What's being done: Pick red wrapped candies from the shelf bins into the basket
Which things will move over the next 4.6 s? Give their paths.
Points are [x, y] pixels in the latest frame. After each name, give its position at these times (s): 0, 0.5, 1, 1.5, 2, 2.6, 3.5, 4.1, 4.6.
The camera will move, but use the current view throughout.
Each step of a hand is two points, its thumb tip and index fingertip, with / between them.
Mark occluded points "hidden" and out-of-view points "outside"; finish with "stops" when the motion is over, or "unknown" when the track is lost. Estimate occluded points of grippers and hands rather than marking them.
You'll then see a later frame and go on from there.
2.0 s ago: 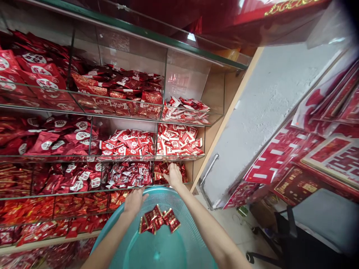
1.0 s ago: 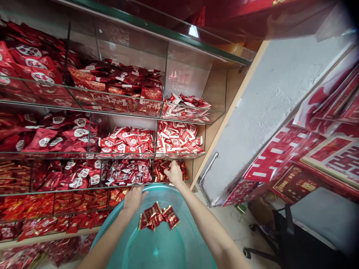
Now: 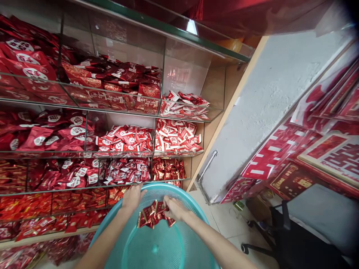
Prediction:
teal plastic basket: [155, 235] [154, 236] [154, 236] [156, 236] [155, 237] [155, 237] [155, 241] [155, 247] [161, 249]
red and gold wrapped candy: [163, 206] [162, 210] [162, 209] [149, 211] hidden hidden hidden hidden hidden
red and gold wrapped candy: hidden hidden hidden hidden hidden hidden [160, 204] [160, 211] [165, 215]
left hand: [144, 189]/[142, 187] [145, 189]/[142, 187] [145, 189]/[142, 187] [144, 189]/[142, 187] [144, 190]/[142, 187] [144, 190]/[142, 188] [145, 190]/[143, 187] [144, 195]/[142, 191] [151, 197]/[149, 194]
right hand: [167, 214]/[165, 206] [165, 218]/[164, 208] [164, 217]/[163, 206] [151, 221]/[148, 207] [155, 177]/[156, 179] [157, 175]/[156, 178] [165, 199]/[166, 201] [173, 199]/[174, 207] [181, 201]/[182, 210]

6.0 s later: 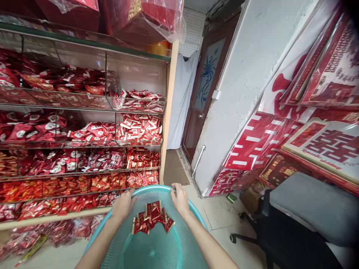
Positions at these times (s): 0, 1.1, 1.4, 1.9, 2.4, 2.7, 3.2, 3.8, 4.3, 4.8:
teal plastic basket: [153, 239] [141, 207] stops
red and gold wrapped candy: [153, 208] [143, 185] [144, 184] [145, 183] [142, 183] stops
red and gold wrapped candy: hidden hidden [147, 164] [158, 182] [155, 183] [154, 183] [154, 187] stops
left hand: [135, 196]/[135, 191] [129, 175]/[129, 172] [129, 174]/[129, 172] [131, 173]/[131, 171] [130, 173]/[130, 171] [130, 173]/[131, 171] [130, 173]/[130, 170] [129, 174]/[129, 171] stops
right hand: [174, 190]/[171, 187] [154, 161]/[152, 162] [149, 168]/[150, 170] [162, 182]/[165, 183] [160, 181]/[162, 182] [159, 182]/[161, 183] [158, 187]/[158, 190] [159, 182]/[160, 184] [146, 164]/[149, 159] [145, 168]/[150, 161]

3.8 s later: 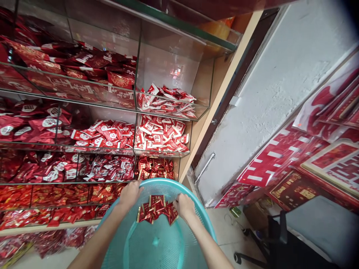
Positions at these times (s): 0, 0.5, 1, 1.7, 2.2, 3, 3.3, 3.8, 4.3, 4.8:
red and gold wrapped candy: hidden hidden hidden [165, 168] [160, 192] [163, 198] [164, 199] [165, 199] [165, 199] hidden
right hand: [177, 200]/[177, 202] [161, 175]/[165, 169] [159, 179]/[164, 170] [164, 171]/[168, 166] [161, 197]/[161, 188] [165, 199]/[163, 193] [159, 175]/[154, 171] [155, 175]/[148, 170] [156, 170]/[155, 172] [161, 177]/[160, 179]

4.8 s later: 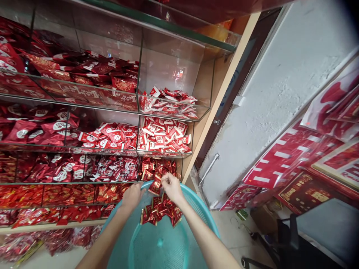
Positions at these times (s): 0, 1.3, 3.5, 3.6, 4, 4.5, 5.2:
right hand: [164, 178]/[162, 180] [165, 172]/[163, 165] unknown

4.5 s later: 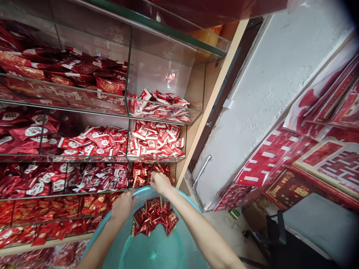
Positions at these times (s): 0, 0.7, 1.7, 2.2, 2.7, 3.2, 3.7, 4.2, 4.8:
right hand: [151, 184]/[152, 183] [161, 174]/[160, 174] [182, 205]/[186, 208] [181, 209]/[185, 211] [180, 208]/[185, 210] [181, 218]/[181, 222] [171, 223]/[177, 229] [171, 214]/[172, 223] [169, 226]/[174, 234]

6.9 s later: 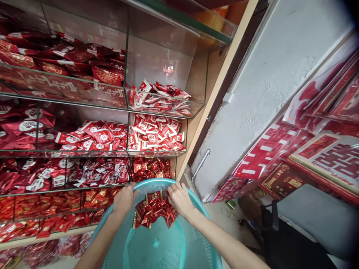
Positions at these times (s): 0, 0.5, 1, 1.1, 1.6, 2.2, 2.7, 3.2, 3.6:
red and gold wrapped candy: hidden hidden hidden hidden [152, 167] [163, 194] hidden hidden hidden
right hand: [169, 196]/[170, 195] [159, 176]/[159, 177] [147, 175]/[151, 169] [147, 176]/[151, 169] [151, 167]/[154, 163] [160, 192]/[160, 187] [161, 174]/[165, 171] [164, 173]/[164, 173] [166, 166]/[165, 167]

